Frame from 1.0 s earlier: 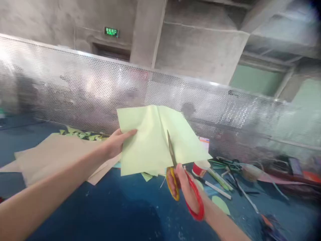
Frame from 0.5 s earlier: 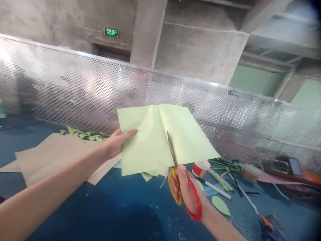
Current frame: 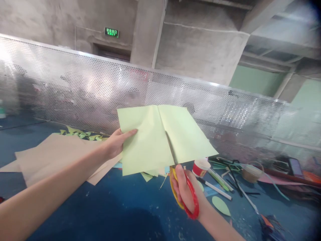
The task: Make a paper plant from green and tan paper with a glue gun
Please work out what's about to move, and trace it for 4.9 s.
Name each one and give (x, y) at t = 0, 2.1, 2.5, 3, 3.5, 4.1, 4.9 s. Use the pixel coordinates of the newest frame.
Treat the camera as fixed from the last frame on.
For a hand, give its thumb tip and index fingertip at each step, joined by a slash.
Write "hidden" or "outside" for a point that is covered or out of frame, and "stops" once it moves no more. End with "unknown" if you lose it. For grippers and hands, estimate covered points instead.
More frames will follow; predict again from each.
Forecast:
red and yellow scissors: (179, 174) (187, 180) (186, 182) (182, 184) (180, 184) (179, 183) (177, 184)
light green paper sheet: (161, 141) (144, 166) (139, 171) (139, 176) (138, 175) (139, 175) (140, 181)
left hand: (137, 131)/(139, 127) (139, 133)/(145, 119) (133, 148)/(147, 133) (130, 150)/(148, 135) (130, 149)/(147, 133) (130, 149)/(146, 134) (131, 155)/(152, 138)
right hand: (173, 167)/(177, 189) (181, 177)/(189, 197) (179, 187)/(184, 199) (174, 182)/(176, 203) (176, 181)/(182, 201) (174, 181)/(180, 198) (172, 183)/(168, 202)

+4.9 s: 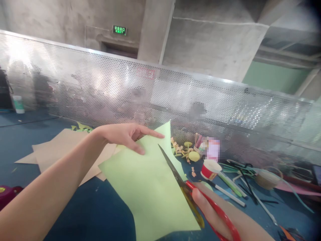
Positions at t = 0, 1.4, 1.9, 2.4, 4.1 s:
light green paper sheet: (153, 182) (151, 185) (152, 189) (150, 189) (149, 191)
left hand: (143, 155)/(164, 137) (144, 159)/(167, 134) (149, 168)/(172, 142) (148, 169)/(171, 142) (148, 171)/(171, 141)

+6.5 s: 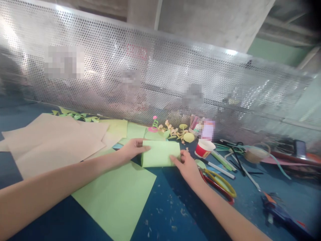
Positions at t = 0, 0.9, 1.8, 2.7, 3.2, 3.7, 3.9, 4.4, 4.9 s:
light green paper sheet: (160, 154) (161, 158) (162, 159) (163, 162) (162, 171) (161, 163) (161, 163) (161, 161) (162, 160)
left hand: (152, 149)/(155, 144) (152, 149)/(156, 146) (151, 148)/(156, 147) (159, 140)/(158, 149) (161, 151)/(153, 160) (156, 150)/(157, 157) (156, 150)/(157, 157) (156, 149)/(159, 151) (156, 147)/(158, 150)
right hand: (172, 156)/(176, 155) (178, 152)/(177, 153) (180, 152)/(178, 153) (181, 146)/(179, 149) (182, 145)/(176, 150) (181, 149)/(172, 147) (181, 149)/(173, 147) (179, 150)/(173, 150) (180, 149)/(176, 156)

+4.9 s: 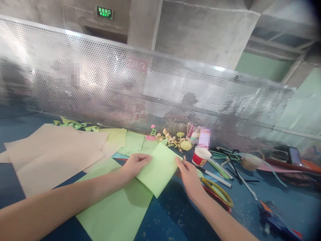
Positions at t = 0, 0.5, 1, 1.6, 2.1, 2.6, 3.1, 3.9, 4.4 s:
light green paper sheet: (159, 169) (159, 169) (158, 168) (158, 168) (158, 168) (157, 166) (157, 165) (156, 162) (155, 160)
left hand: (153, 157)/(156, 159) (152, 157)/(156, 159) (152, 158)/(156, 160) (152, 157)/(155, 159) (152, 156)/(155, 158) (151, 156)/(155, 157) (151, 155)/(154, 157) (149, 153)/(152, 154) (148, 153)/(151, 153)
right hand: (176, 159)/(173, 166) (177, 157)/(171, 160) (178, 158)/(171, 159) (172, 161)/(166, 165) (171, 163)/(167, 172) (168, 163)/(166, 176) (166, 165)/(166, 179) (164, 168)/(163, 182) (163, 169)/(162, 183)

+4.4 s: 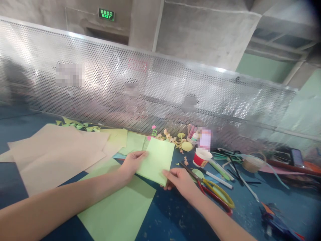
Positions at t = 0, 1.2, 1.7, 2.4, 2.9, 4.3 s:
red and yellow scissors: (208, 187) (208, 187) (208, 187) (209, 187) (206, 184) (195, 161)
light green paper sheet: (156, 161) (158, 160) (163, 171) (158, 159) (157, 157) (170, 165)
left hand: (149, 153)/(152, 154) (150, 152)/(152, 153) (156, 161)/(158, 165) (151, 153)/(152, 157) (149, 152)/(150, 152) (162, 161)/(166, 153)
right hand: (164, 169)/(164, 183) (169, 166)/(169, 178) (173, 161)/(173, 167) (204, 184)/(215, 184) (218, 194)/(218, 192) (176, 165)/(168, 164)

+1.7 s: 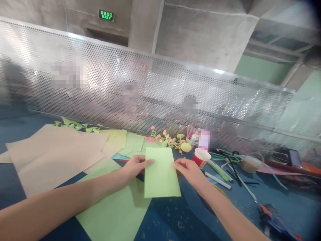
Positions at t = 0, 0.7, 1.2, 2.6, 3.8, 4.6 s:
red and yellow scissors: (219, 190) (207, 188) (204, 184) (189, 163) (198, 158) (187, 162)
light green paper sheet: (161, 172) (157, 160) (156, 157) (169, 165) (171, 178) (156, 193)
left hand: (155, 162)/(157, 166) (150, 154)/(151, 158) (148, 152)/(149, 153) (161, 162)/(165, 154) (153, 148)/(162, 147) (149, 180)/(168, 149)
right hand: (172, 162)/(171, 167) (202, 185)/(213, 185) (216, 195)/(216, 192) (174, 166)/(167, 165) (183, 158)/(175, 155) (174, 165)/(169, 161)

